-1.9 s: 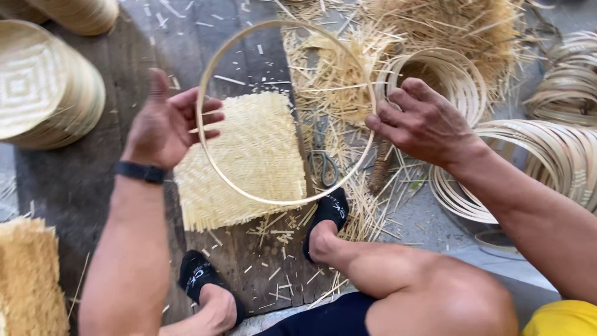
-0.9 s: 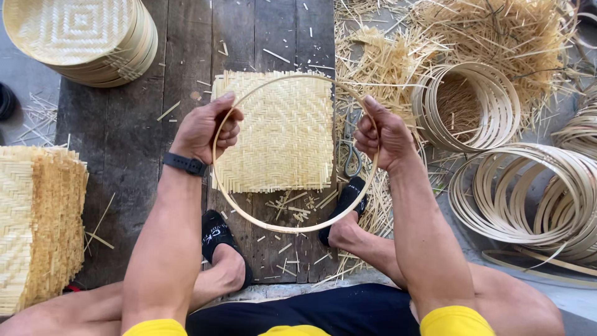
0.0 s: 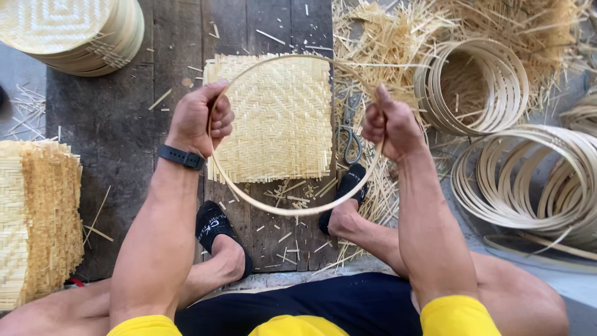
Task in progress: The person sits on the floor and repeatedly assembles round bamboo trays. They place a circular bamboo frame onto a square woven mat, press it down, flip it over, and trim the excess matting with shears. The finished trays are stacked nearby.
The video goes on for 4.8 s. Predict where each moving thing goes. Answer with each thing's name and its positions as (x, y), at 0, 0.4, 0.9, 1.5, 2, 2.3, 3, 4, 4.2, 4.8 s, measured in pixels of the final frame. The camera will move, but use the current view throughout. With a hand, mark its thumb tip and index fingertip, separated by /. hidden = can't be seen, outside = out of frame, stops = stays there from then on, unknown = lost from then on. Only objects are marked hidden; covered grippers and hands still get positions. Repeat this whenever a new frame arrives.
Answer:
round bamboo hoop: (297, 134) (300, 162) (295, 99) (293, 103) (270, 117) (271, 117) (272, 119) (277, 117) (277, 114) (277, 134)
woven bamboo mat: (270, 118) (270, 118) (270, 118) (270, 118) (270, 118) (270, 118) (270, 118) (278, 111) (277, 113) (277, 134)
left hand: (219, 80)/(212, 101) (251, 92)/(241, 109) (203, 89)/(216, 111) (200, 101)/(215, 120) (214, 121)/(210, 114) (219, 124)/(213, 118) (221, 128)/(216, 125) (267, 63)/(269, 62) (268, 69)/(266, 77) (266, 79)/(257, 95)
right hand: (384, 85)/(384, 120) (367, 97)/(378, 123) (392, 90)/(369, 112) (387, 94)/(361, 107) (324, 115)/(329, 105) (323, 116)/(327, 108) (325, 116)/(326, 109) (256, 150)/(258, 119) (279, 72)/(281, 55) (305, 86)/(308, 110)

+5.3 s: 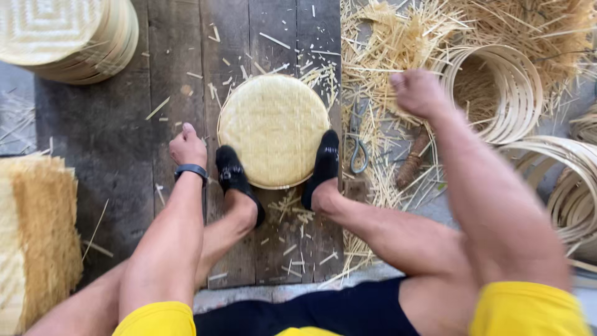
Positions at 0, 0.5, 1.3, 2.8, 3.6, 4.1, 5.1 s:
round bamboo hoop: (274, 133) (274, 133) (288, 146) (283, 150) (287, 150) stops
woven bamboo mat: (274, 131) (274, 131) (288, 146) (282, 150) (287, 150) stops
metal shears: (355, 142) hidden hidden (374, 160) (343, 148) (345, 145) (336, 140)
left hand: (188, 122)/(193, 134) (199, 121)/(204, 138) (216, 117)/(232, 128) (284, 118)/(245, 107) (314, 134)/(269, 123) (321, 148)/(283, 116) (314, 173)/(306, 128)
right hand: (387, 74)/(393, 86) (333, 135)/(339, 134) (347, 129)/(339, 137) (366, 167)/(381, 172) (357, 148)/(366, 150) (356, 146)/(363, 145) (347, 147)/(359, 141)

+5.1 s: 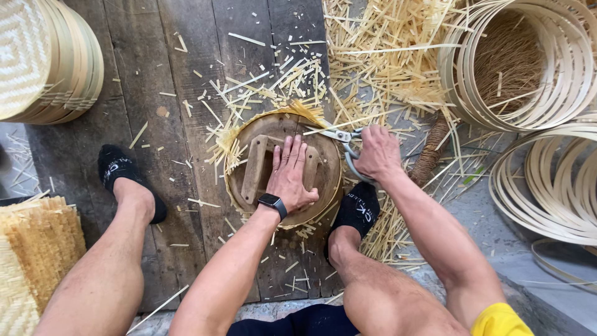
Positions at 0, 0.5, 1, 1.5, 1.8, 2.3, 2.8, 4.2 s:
round bamboo hoop: (283, 169) (278, 172) (275, 174) (276, 174) (277, 175) (274, 176) stops
woven bamboo mat: (283, 169) (278, 172) (275, 174) (276, 174) (277, 175) (274, 176) stops
round wooden stool mold: (283, 169) (277, 173) (274, 175) (274, 175) (276, 175) (274, 177) stops
metal shears: (345, 140) (342, 142) (339, 146) (345, 144) (331, 141) (329, 137) (324, 145) (325, 137)
left hand: (314, 191)/(301, 142) (298, 203)/(302, 154) (312, 178)/(274, 154) (309, 199)/(283, 160) (307, 202)/(286, 161) (292, 216)/(288, 170) (307, 170)/(259, 150) (291, 213)/(303, 168)
right hand: (356, 152)/(371, 142) (350, 146)/(363, 139) (348, 149)/(358, 136) (354, 146)/(362, 137) (341, 140)/(348, 122) (341, 136)/(345, 124) (336, 154)/(350, 131) (337, 148)/(351, 129)

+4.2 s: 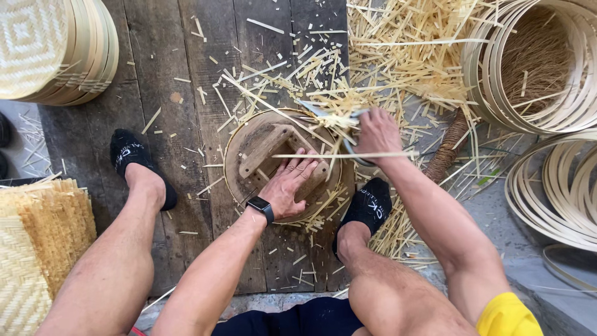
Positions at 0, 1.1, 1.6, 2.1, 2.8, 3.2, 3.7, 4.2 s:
round bamboo hoop: (283, 166) (286, 166) (286, 165) (288, 167) (292, 165) (293, 156) (296, 147) (293, 149)
woven bamboo mat: (283, 166) (286, 166) (286, 165) (288, 167) (292, 165) (293, 156) (296, 147) (293, 149)
round wooden stool mold: (283, 167) (286, 167) (286, 167) (289, 168) (292, 166) (292, 158) (297, 148) (295, 150)
metal shears: (341, 129) (419, 135) (422, 121) stops
left hand: (303, 204)/(318, 159) (301, 112)/(306, 111) (305, 101)/(290, 109) (308, 111)/(301, 106) (243, 143)/(233, 139) (238, 158)/(236, 158) (292, 203)/(287, 202) (260, 185)/(252, 182)
right hand: (353, 140)/(368, 121) (406, 143)/(412, 140) (378, 148)/(378, 147) (340, 164)/(342, 166) (353, 161)/(353, 158) (347, 166)/(350, 160) (350, 171)/(353, 171) (372, 138)/(376, 126)

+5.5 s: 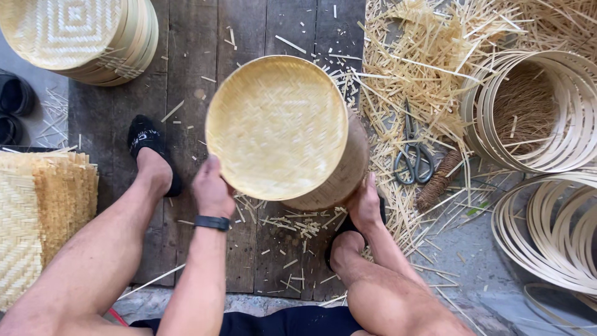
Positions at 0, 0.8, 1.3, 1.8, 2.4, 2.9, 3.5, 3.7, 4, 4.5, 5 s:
round bamboo hoop: (277, 128) (291, 128) outside outside (61, 80) stops
woven bamboo mat: (277, 128) (291, 128) outside outside (61, 80) stops
round wooden stool mold: (326, 168) (279, 153) (279, 153) (279, 153) (279, 153) (279, 153) (279, 153) hidden hidden hidden hidden
woven bamboo mat: hidden hidden outside outside outside outside outside (256, 159) (293, 158) stops
left hand: (212, 157)/(222, 152) (264, 184)/(278, 176) (84, 61)/(87, 48) (101, 66)/(104, 50) (76, 225)/(1, 209) (64, 247)/(63, 245) (39, 220)/(51, 216) (278, 221)/(281, 208) (240, 159)/(208, 150) (241, 166)/(232, 162) (244, 173)/(238, 174)
right hand: (372, 175)/(349, 168) (366, 200)/(365, 196) (367, 203)/(367, 200) (367, 200)/(369, 196) (323, 205)/(315, 212) (337, 203)/(327, 205) (356, 195)/(345, 194) (370, 177)/(350, 175) (349, 172)/(352, 168) (350, 171)/(356, 167) (293, 196)/(294, 165)

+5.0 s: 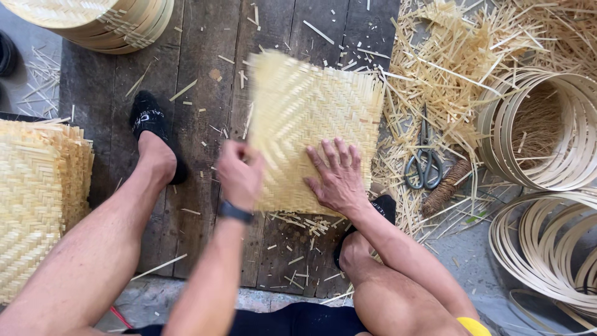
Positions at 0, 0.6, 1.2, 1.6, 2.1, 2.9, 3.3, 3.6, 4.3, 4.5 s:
woven bamboo mat: (312, 135) (306, 135) (296, 129) (303, 131) stops
round bamboo hoop: hidden hidden hidden (563, 121) outside (339, 191) (353, 174) (333, 137) (306, 129) (304, 130)
left hand: (255, 150)/(248, 150) (248, 142)/(238, 133) (302, 183)/(302, 130) (305, 184)/(298, 129) (332, 113)/(298, 82) (250, 109)/(252, 141) (254, 121)/(263, 150) (227, 112)/(246, 131) (247, 126)/(240, 116) (246, 127)/(242, 120)
right hand: (305, 178)/(309, 146) (305, 179)/(310, 146) (359, 147)/(376, 121) (518, 158)/(516, 151) (583, 165)/(571, 162) (446, 142)/(422, 135) (487, 130)/(460, 152) (447, 147)/(438, 131) (365, 139)/(371, 122) (365, 139)/(369, 130)

